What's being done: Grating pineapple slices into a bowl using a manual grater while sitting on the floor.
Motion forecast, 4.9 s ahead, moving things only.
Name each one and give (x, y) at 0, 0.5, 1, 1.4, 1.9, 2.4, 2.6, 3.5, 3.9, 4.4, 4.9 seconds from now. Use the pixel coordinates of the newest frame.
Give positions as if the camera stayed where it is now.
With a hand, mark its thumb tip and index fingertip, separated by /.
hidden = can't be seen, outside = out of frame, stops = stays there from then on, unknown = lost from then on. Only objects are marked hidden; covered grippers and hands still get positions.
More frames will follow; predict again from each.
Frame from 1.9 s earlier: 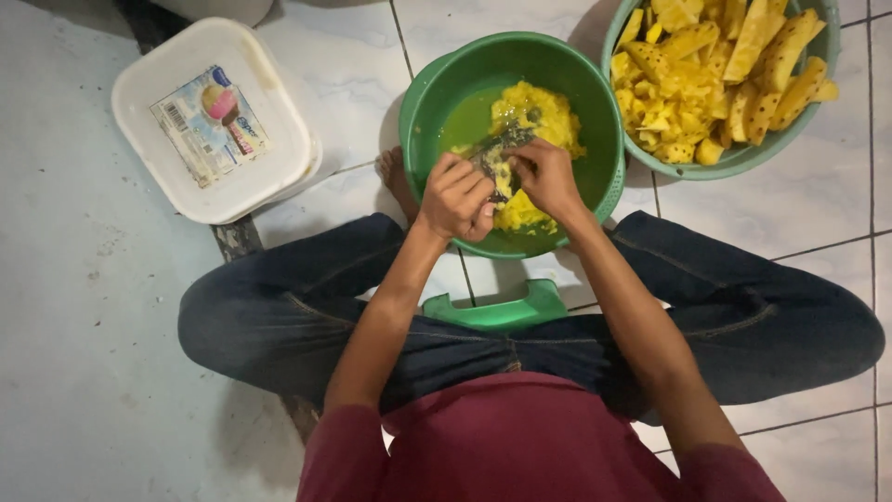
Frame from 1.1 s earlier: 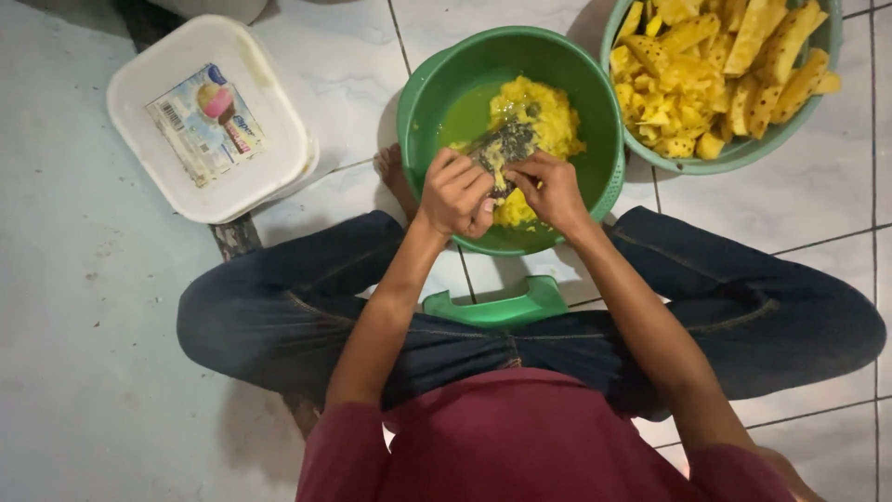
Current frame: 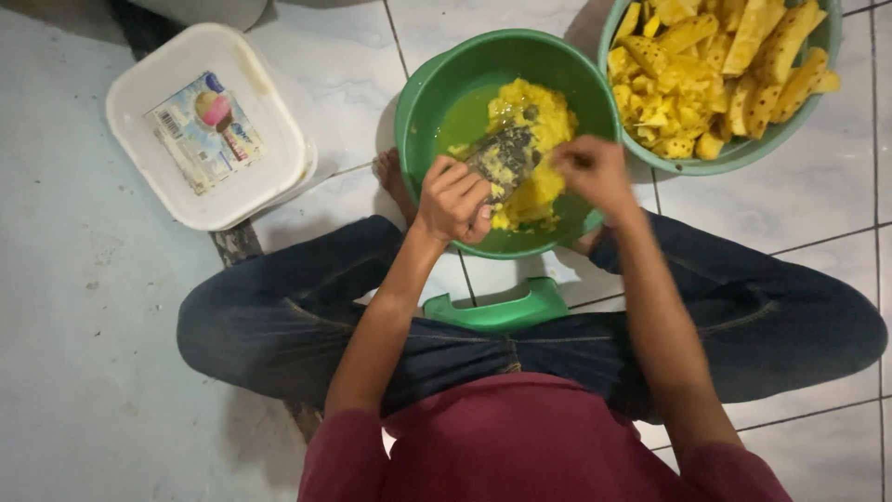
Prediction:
small pineapple piece: hidden hidden hidden hidden hidden hidden hidden hidden hidden (550, 142) (523, 173)
broad pineapple slice: (762, 109) (762, 109) (763, 113) (743, 101) (728, 118) (715, 133) stops
right hand: (558, 171)/(553, 159) (777, 118)/(788, 102) (765, 129)/(789, 105) (730, 112)/(746, 90) (718, 85)/(716, 84) (702, 91)/(715, 57) (713, 95)/(722, 76) (716, 90)/(716, 71) (687, 85)/(678, 70) (548, 159)/(556, 130) (526, 177)/(530, 173)

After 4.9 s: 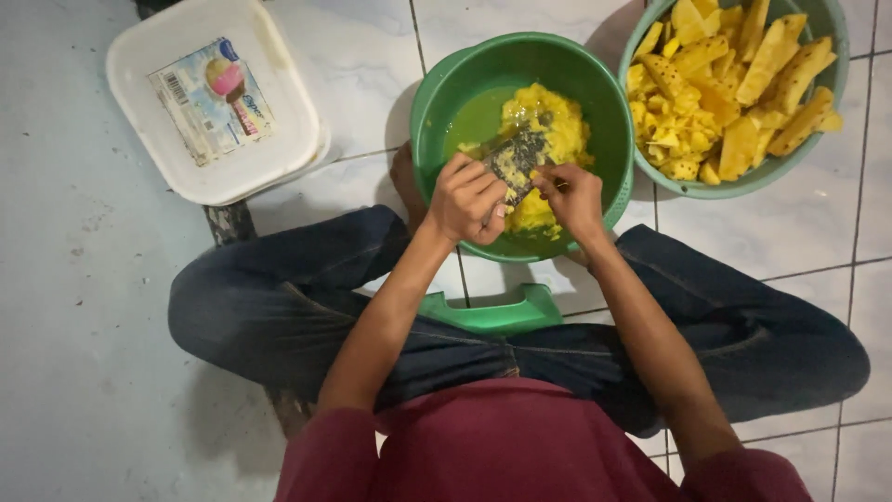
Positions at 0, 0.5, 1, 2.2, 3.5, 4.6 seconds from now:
right hand: (538, 180)/(542, 176) (527, 179)/(522, 178) (522, 186)/(520, 179) (538, 177)/(531, 173) stops

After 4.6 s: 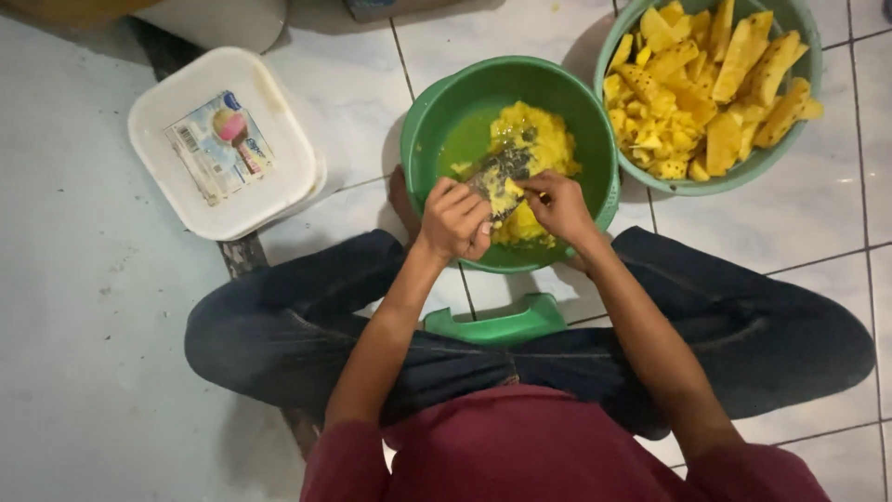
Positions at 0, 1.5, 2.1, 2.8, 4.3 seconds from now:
small pineapple piece: (514, 188) (514, 190) (524, 170) (514, 190) (522, 175)

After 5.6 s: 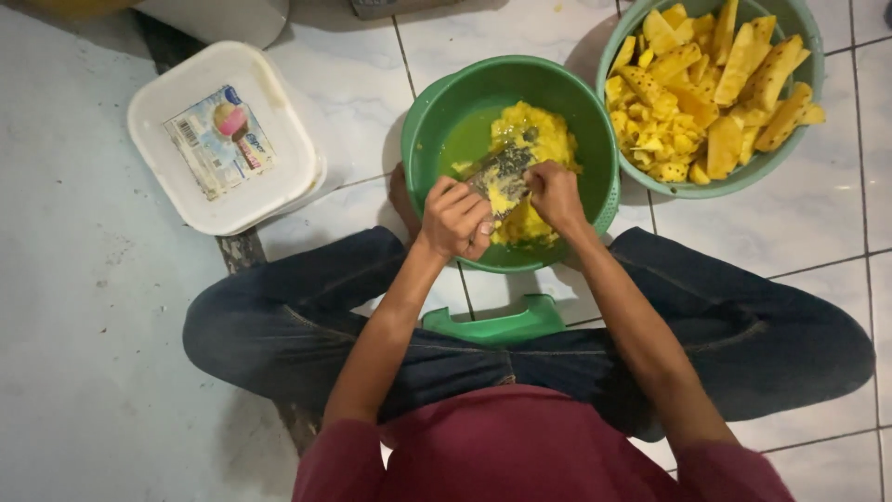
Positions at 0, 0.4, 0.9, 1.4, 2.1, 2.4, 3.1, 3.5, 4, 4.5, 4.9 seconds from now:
metal hand grater: (498, 180) (497, 177) (500, 176) (503, 174) (513, 178) (515, 177) (518, 179) (518, 179) (518, 178) (514, 179) (508, 178)
small pineapple piece: (528, 176) (503, 185) (515, 182) (525, 171) hidden hidden hidden hidden hidden hidden hidden
thick pineapple chunk: (695, 102) (695, 102) (695, 102) (695, 102) (695, 102) (695, 102) (695, 102) (695, 102) (695, 102) (695, 107) (707, 122)
right hand: (533, 178)/(528, 178) (513, 182)/(511, 183) (518, 177)/(517, 178) (524, 175)/(520, 174) (762, 194)/(763, 179) (771, 209)/(764, 203) (747, 140)/(754, 142) (837, 156)/(820, 153) (798, 118)/(773, 131) (675, 123)/(686, 103) (703, 126)/(715, 97)

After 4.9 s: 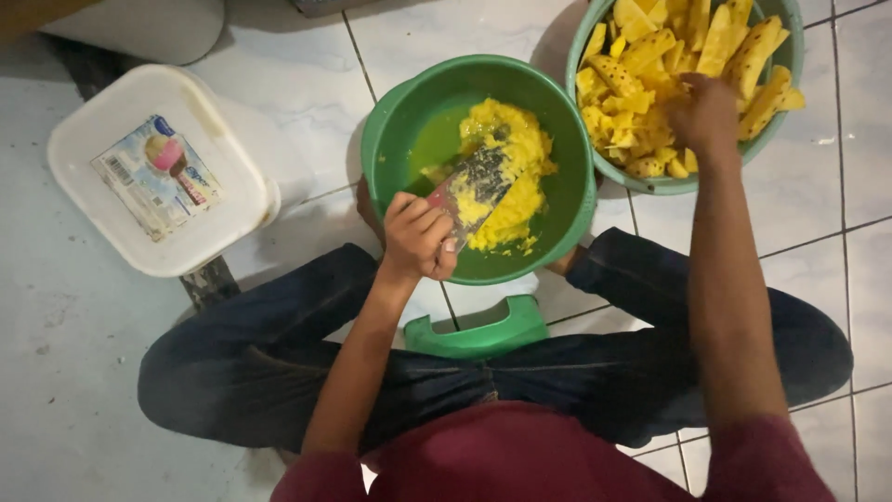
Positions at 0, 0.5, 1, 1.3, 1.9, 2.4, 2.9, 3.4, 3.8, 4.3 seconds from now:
metal hand grater: (472, 187) (461, 191) (450, 187) (454, 186) (450, 185) (463, 184) (461, 189) (455, 193) (457, 194) (462, 188)
thick pineapple chunk: (677, 107) (692, 139) (498, 176) (512, 169) (467, 180) (475, 218) (497, 172) (483, 171) (483, 165) (504, 165)
left hand: (451, 233)/(450, 231) (438, 222)/(433, 222) (453, 230)/(444, 227) (450, 234)/(441, 230) (449, 236)/(442, 229) (453, 229)/(448, 222) (447, 230)/(440, 225) (447, 231)/(439, 227) (451, 236)/(439, 231) (460, 235)/(448, 228)
right hand: (673, 111)/(684, 79) (717, 121)/(713, 105) (509, 174)/(509, 164) (514, 166)/(519, 159) (491, 200)/(476, 172) (492, 235)/(484, 205) (508, 179)/(506, 158) (494, 181)/(498, 168) (491, 165)/(503, 155) (508, 161)/(514, 158)

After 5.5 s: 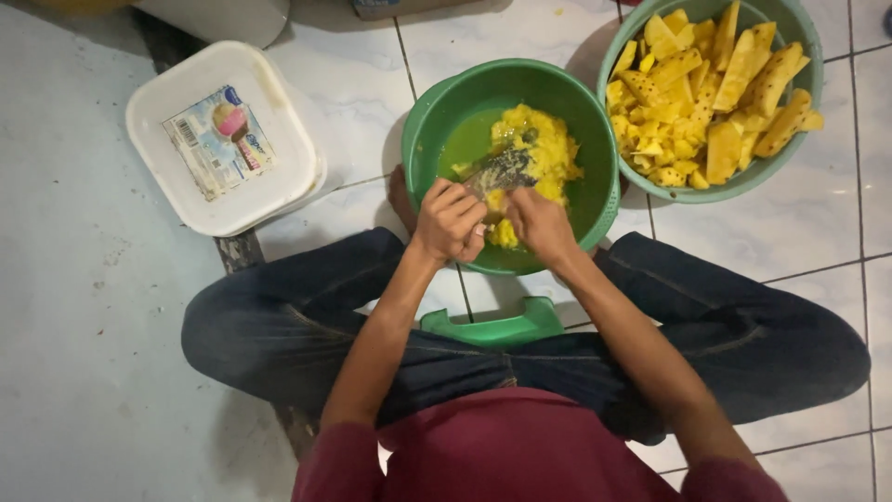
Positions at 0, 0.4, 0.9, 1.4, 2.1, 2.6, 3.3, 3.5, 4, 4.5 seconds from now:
thick pineapple chunk: (498, 201) (523, 177) (513, 189) (514, 197) (518, 190) (497, 204) (517, 189) (525, 184) (515, 186) (539, 178)
right hand: (507, 208)/(514, 203) (533, 180)/(539, 178) (517, 194)/(525, 189) (515, 200)/(521, 193) (523, 212)/(524, 182) (520, 229)/(508, 201) (529, 210)/(522, 182) (532, 203)/(531, 176) (525, 208)/(513, 178) (544, 186)/(551, 172)

